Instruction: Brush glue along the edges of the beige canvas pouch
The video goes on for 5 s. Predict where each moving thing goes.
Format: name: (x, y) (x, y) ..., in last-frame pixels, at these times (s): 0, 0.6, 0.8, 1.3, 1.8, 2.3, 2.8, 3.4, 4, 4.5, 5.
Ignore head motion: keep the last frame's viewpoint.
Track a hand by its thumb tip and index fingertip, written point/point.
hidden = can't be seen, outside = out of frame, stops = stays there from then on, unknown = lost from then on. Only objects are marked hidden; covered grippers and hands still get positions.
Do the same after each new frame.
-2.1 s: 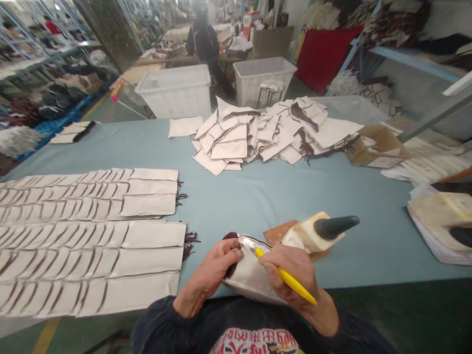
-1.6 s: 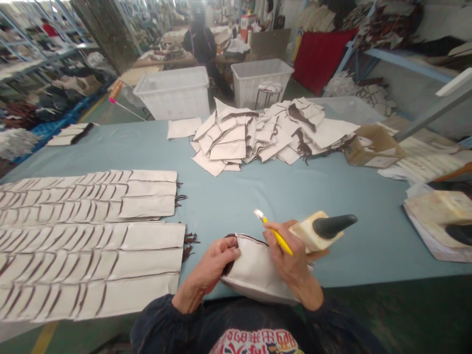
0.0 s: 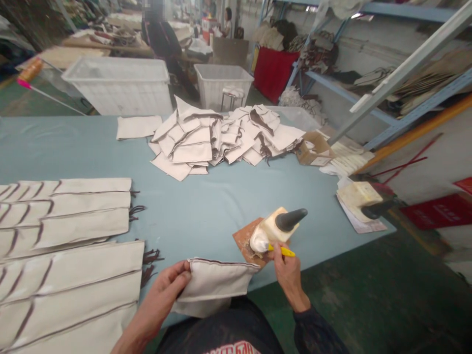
beige canvas pouch with brown lining: (215, 282) (220, 277) (220, 277) (225, 276) (230, 283) (231, 297) (234, 302) (229, 300) (216, 295) (216, 290) (215, 290)
yellow-handled glue brush: (277, 249) (275, 268) (281, 262) (292, 263) (269, 258) (254, 262) (252, 264) (261, 280) (248, 295) (258, 289) (234, 297)
left hand: (197, 271)/(199, 275) (204, 267)/(204, 267) (206, 267)/(206, 267) (210, 265)/(209, 267) (210, 276)/(209, 285) (207, 281)/(208, 285) (208, 283)/(211, 284) (205, 286)/(208, 285) (199, 281)/(200, 277) (196, 277)/(197, 274) (202, 274)/(204, 271)
right hand: (276, 243)/(271, 247) (272, 273)/(265, 271) (275, 262)/(272, 258) (295, 259)/(288, 260) (278, 246)/(267, 255) (256, 254)/(244, 264) (254, 258)/(243, 264) (256, 275)/(243, 284) (240, 290)/(231, 298) (258, 289)/(247, 296) (227, 293)/(218, 299)

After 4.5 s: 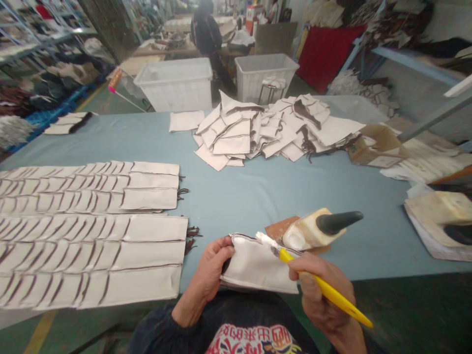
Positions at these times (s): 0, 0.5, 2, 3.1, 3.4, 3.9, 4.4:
beige canvas pouch with brown lining: (257, 265) (256, 266) (243, 232) (260, 244) (256, 243) (250, 239) (251, 237)
yellow-handled glue brush: (307, 271) (279, 272) (319, 267) (292, 206) (280, 201) (302, 242) (307, 243)
left hand: (239, 250)/(238, 248) (244, 249)/(245, 247) (242, 266)/(252, 274) (227, 244)/(233, 246) (234, 260)/(234, 271) (240, 262)/(241, 279) (242, 258)/(250, 272)
right hand: (306, 271)/(294, 274) (272, 267)/(264, 271) (315, 254)/(301, 267) (291, 198)/(280, 200) (281, 193)/(272, 197) (304, 224)/(292, 238) (308, 229)/(295, 247)

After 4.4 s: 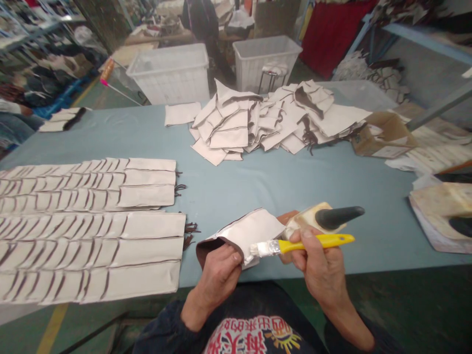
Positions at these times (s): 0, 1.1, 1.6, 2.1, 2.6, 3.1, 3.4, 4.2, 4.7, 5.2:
beige canvas pouch with brown lining: (245, 236) (249, 239) (268, 274) (261, 271) (260, 263) (255, 261) (262, 250) (252, 237) stops
yellow-handled glue brush: (301, 244) (303, 249) (307, 248) (293, 262) (290, 232) (265, 226) (283, 209) (303, 243) (293, 254) (294, 256)
left hand: (235, 257)/(243, 272) (240, 258)/(244, 269) (246, 260)/(250, 260) (245, 257)/(250, 255) (244, 251)/(249, 248) (251, 246)/(255, 242) (245, 252)/(248, 259) (246, 257)/(250, 271) (241, 255)/(249, 267) (244, 253)/(252, 263)
right hand: (302, 229)/(290, 247) (309, 232)/(296, 248) (302, 241)/(287, 250) (283, 249)/(274, 260) (283, 226)/(273, 231) (260, 223)/(254, 225) (279, 204)/(271, 207) (303, 227)/(292, 242) (294, 234)/(284, 250) (292, 241)/(281, 255)

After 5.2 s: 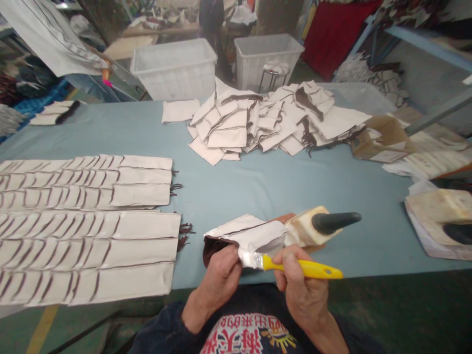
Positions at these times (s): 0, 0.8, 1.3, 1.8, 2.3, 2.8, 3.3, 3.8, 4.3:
beige canvas pouch with brown lining: (246, 239) (262, 268) (263, 279) (259, 281) (257, 281) (252, 271) (251, 256) (250, 250) (247, 245)
yellow-handled glue brush: (289, 265) (298, 254) (303, 272) (286, 267) (285, 271) (265, 235) (263, 215) (276, 218) (290, 248)
left hand: (238, 258)/(246, 269) (249, 256)/(253, 249) (247, 259)/(251, 256) (246, 259)/(250, 259) (247, 260)/(253, 260) (245, 256)/(252, 252) (230, 259)/(238, 258) (233, 269)/(237, 279) (235, 267)/(245, 273)
right hand: (287, 249)/(276, 263) (299, 240)/(285, 253) (289, 258)/(280, 270) (277, 261)/(270, 272) (274, 261)/(269, 274) (261, 234)/(254, 232) (260, 210)/(254, 215) (275, 212)/(266, 217) (287, 232)/(277, 245)

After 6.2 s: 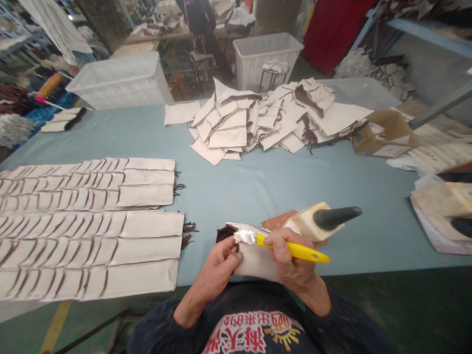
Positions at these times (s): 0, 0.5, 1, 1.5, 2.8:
beige canvas pouch with brown lining: (255, 257) (257, 258) (257, 260) (255, 265) (264, 261)
yellow-handled glue brush: hidden (287, 243) (299, 254) (291, 263) (304, 244)

